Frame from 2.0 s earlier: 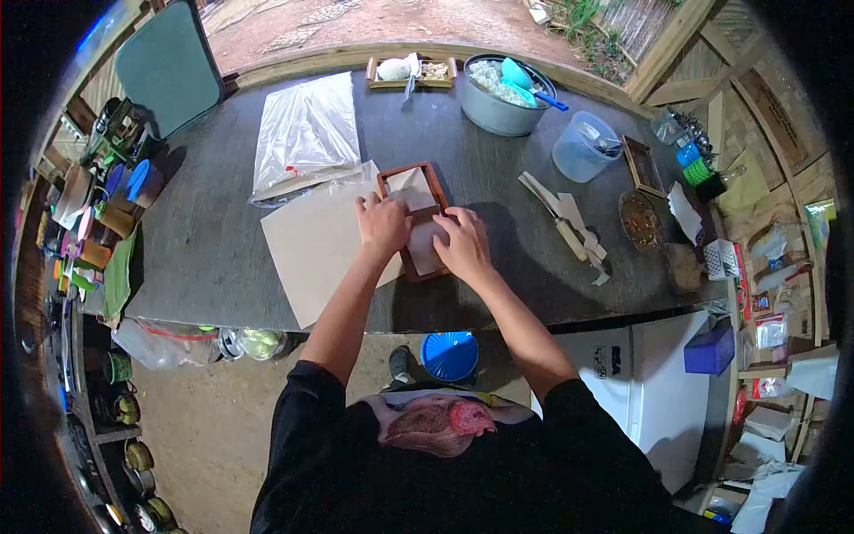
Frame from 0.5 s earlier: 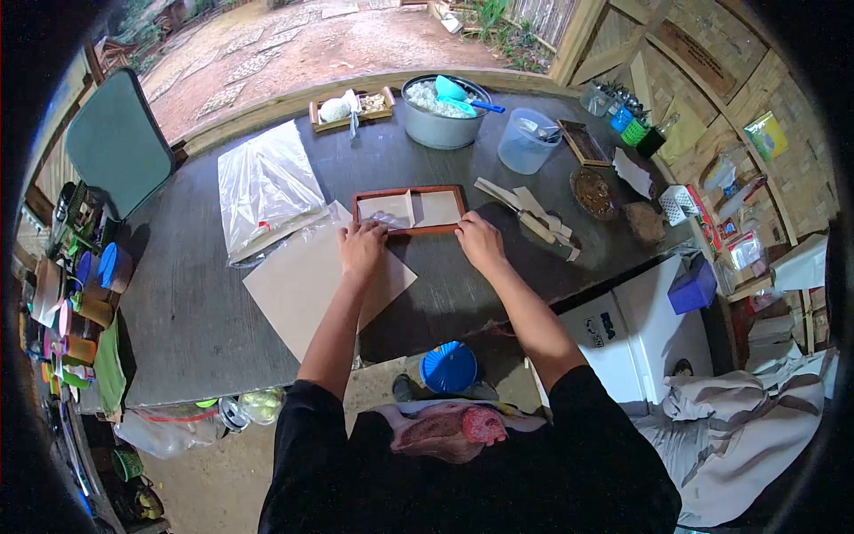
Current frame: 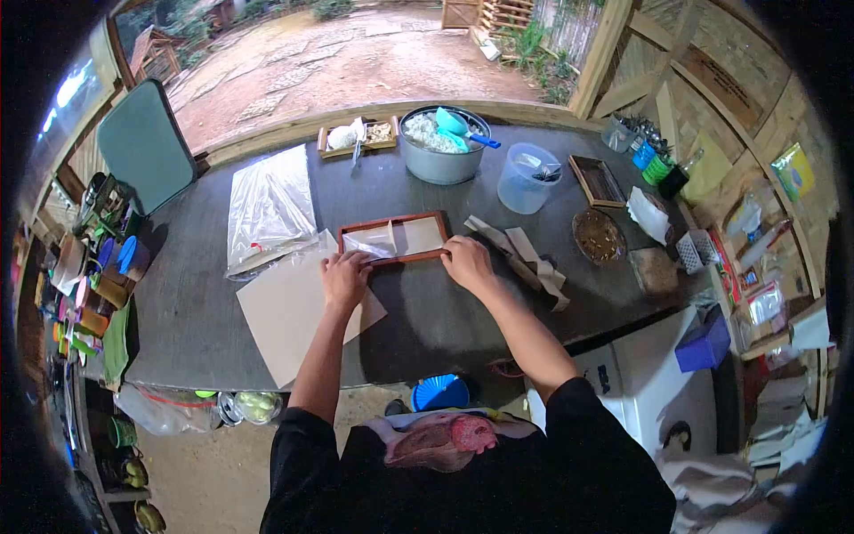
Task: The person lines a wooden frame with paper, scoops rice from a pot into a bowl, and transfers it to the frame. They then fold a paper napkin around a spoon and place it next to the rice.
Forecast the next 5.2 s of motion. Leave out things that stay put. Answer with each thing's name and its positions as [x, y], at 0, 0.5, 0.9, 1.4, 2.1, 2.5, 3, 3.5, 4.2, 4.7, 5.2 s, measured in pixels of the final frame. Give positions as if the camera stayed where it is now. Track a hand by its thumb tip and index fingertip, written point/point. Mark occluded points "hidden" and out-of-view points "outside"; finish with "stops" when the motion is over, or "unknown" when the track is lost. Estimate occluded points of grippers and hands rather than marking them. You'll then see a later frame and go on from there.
teal plastic scoop bowl with handle: [451, 124] [451, 124] [451, 124] [453, 123] [428, 104] [421, 117] [420, 119] [419, 116] [419, 120] stops
white rice paddle with blue handle: [475, 138] [475, 138] [475, 138] [472, 137] [477, 116] [470, 133] [477, 137] [477, 120] [469, 128] [462, 137] [473, 110]
left hand: [369, 267]/[365, 257] [439, 198]/[425, 197] [471, 138]/[443, 138] [454, 134]/[430, 133] [417, 126]/[398, 137] [409, 140]/[392, 147] stops
right hand: [444, 254]/[447, 249] [496, 177]/[497, 171] [497, 149]/[503, 149] [480, 140]/[487, 140] [513, 130]/[504, 118] [494, 149]/[489, 136] [506, 150]/[494, 137] [506, 131]/[500, 125] [489, 134]/[487, 135] [477, 140]/[487, 147] [495, 120]/[498, 129]

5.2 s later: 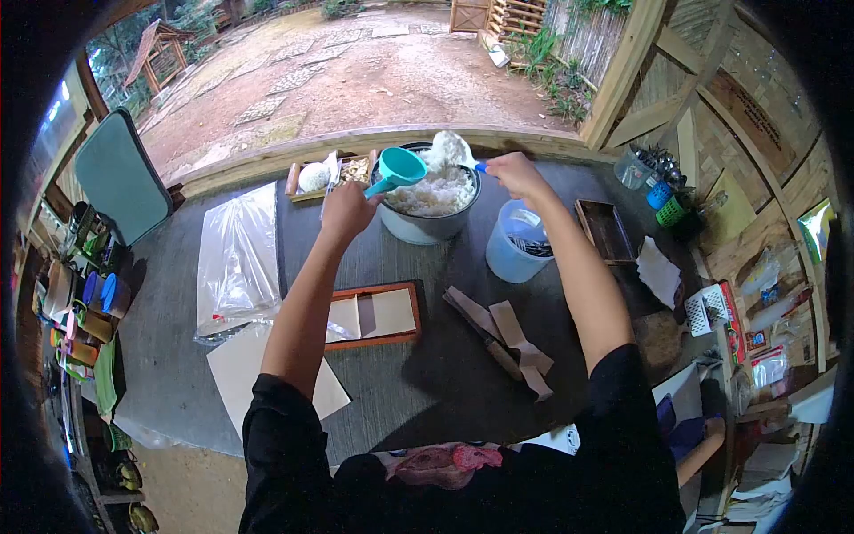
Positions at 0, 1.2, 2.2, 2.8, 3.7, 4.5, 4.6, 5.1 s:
white rice paddle with blue handle: [460, 155] [451, 155] [446, 185] [439, 185] [451, 160] [425, 149] [423, 165] [428, 160]
right hand: [485, 171]/[490, 182] [472, 167]/[474, 165] [468, 196]/[460, 189] [465, 196]/[458, 188] [479, 172]/[477, 175] [476, 173]/[463, 155] [470, 188]/[459, 173] [473, 183]/[462, 165]

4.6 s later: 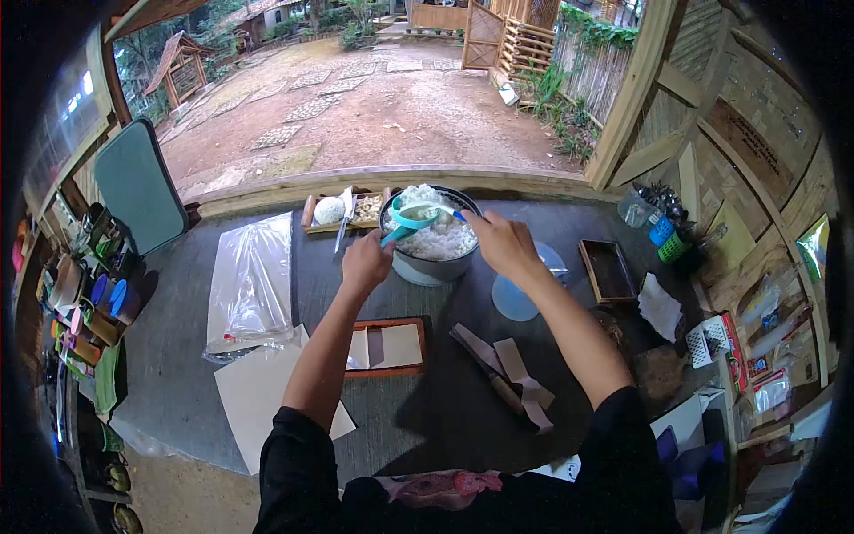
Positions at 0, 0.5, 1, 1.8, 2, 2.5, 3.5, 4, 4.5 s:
teal plastic scoop bowl with handle: [412, 216] [415, 215] [412, 221] [422, 222] [422, 223] [424, 230] [429, 256] stops
white rice paddle with blue handle: [436, 207] [441, 201] [448, 201] [463, 203] [459, 225] [456, 235] [460, 235] [450, 237] [453, 228]
gray metal pot of rice: [431, 238] [431, 238] [431, 238] [431, 238] [432, 236] [432, 243] [436, 267] stops
left hand: [393, 242]/[382, 238] [393, 245]/[382, 241] [392, 253]/[383, 246] [399, 252]/[390, 246] [398, 250]/[389, 244] [399, 258]/[391, 253] [400, 291]/[389, 281] stops
right hand: [479, 230]/[469, 215] [482, 225]/[473, 208] [486, 224]/[477, 205] [492, 232]/[489, 213] [473, 249]/[470, 230] [471, 257]/[469, 244] [489, 275]/[486, 251] [492, 278]/[483, 253] [498, 270]/[491, 245]

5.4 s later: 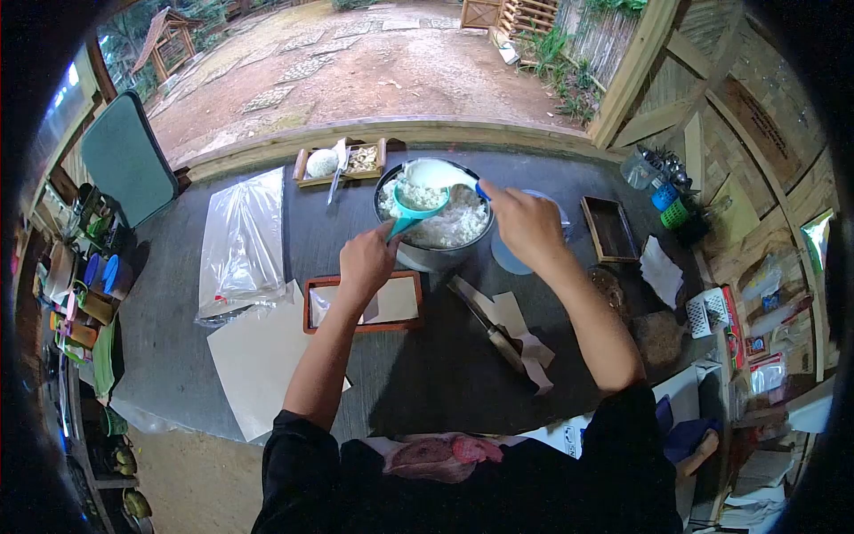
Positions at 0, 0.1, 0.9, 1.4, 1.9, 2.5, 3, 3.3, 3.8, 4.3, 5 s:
teal plastic scoop bowl with handle: [418, 200] [419, 201] [418, 200] [413, 191] [403, 186] [404, 188] [393, 183] [397, 187] [402, 190] [403, 190] [422, 193]
white rice paddle with blue handle: [447, 176] [444, 188] [446, 183] [463, 157] [457, 176] [456, 204] [448, 203] [463, 195] [450, 216] [473, 193] [456, 171]
left hand: [397, 237]/[392, 224] [398, 236]/[393, 223] [397, 237]/[391, 224] [391, 233]/[385, 223] [384, 225]/[377, 214] [383, 229]/[377, 218] [373, 223]/[367, 212] [375, 227]/[370, 217] [379, 230]/[372, 220] [378, 229]/[371, 222] [398, 225]/[390, 218]
right hand: [504, 207]/[487, 183] [499, 219]/[482, 196] [493, 218]/[479, 195] [509, 197]/[500, 173] [486, 204]/[477, 182] [501, 215]/[487, 202] [497, 225]/[474, 206] [501, 212]/[490, 197] [480, 224]/[478, 221] [502, 208]/[498, 204] [498, 216]/[486, 191]

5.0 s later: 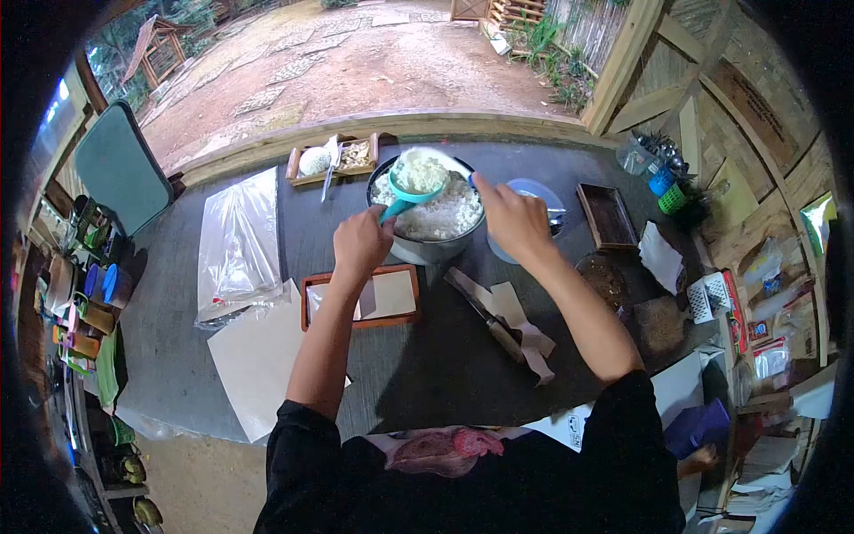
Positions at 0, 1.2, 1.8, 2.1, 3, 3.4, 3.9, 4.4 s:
teal plastic scoop bowl with handle: [414, 186] [408, 190] [412, 182] [409, 190] [417, 183] [408, 183] [402, 178] [388, 175]
white rice paddle with blue handle: [447, 162] [436, 173] [445, 155] [432, 177] [448, 152] [448, 161] [449, 149] [444, 173]
left hand: [391, 219]/[383, 213] [390, 217]/[382, 208] [390, 218]/[379, 208] [391, 219]/[381, 210] [390, 219]/[382, 207] [388, 217]/[379, 206] [382, 214]/[371, 204] [367, 216]/[359, 209]
right hand: [491, 205]/[478, 181] [475, 191]/[468, 180] [481, 182]/[478, 171] [471, 196]/[467, 182] [490, 177]/[488, 162] [492, 185]/[487, 167] [492, 175]/[488, 160] [476, 190]/[461, 176]

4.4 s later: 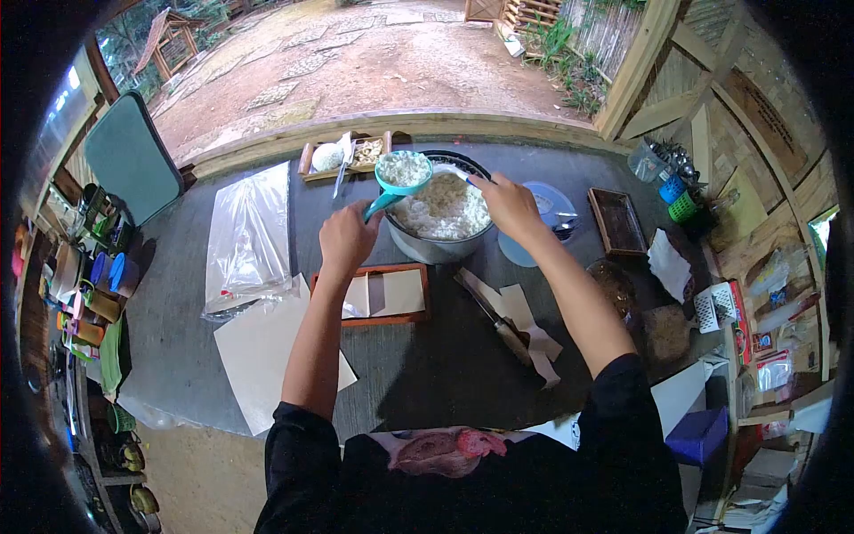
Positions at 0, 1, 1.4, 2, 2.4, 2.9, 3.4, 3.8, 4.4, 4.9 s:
teal plastic scoop bowl with handle: [402, 174] [405, 178] [402, 177] [417, 183] [422, 184] stops
white rice paddle with blue handle: [458, 174] [463, 200] [468, 197] [461, 154] [456, 159] [452, 168] [448, 178] [452, 167] [458, 169] [446, 166]
left hand: [380, 213]/[371, 207] [383, 219]/[375, 211] [381, 217]/[373, 210] [395, 219]/[387, 211] [399, 215]/[390, 210] [397, 218]/[386, 215] stops
right hand: [489, 191]/[474, 177] [496, 209]/[497, 214] [498, 205]/[493, 206] [497, 188]/[491, 166] [497, 203]/[489, 176] [489, 196]/[484, 183] [488, 197]/[482, 187] [488, 185]/[483, 182] [495, 185]/[497, 184] [480, 179]/[486, 183]

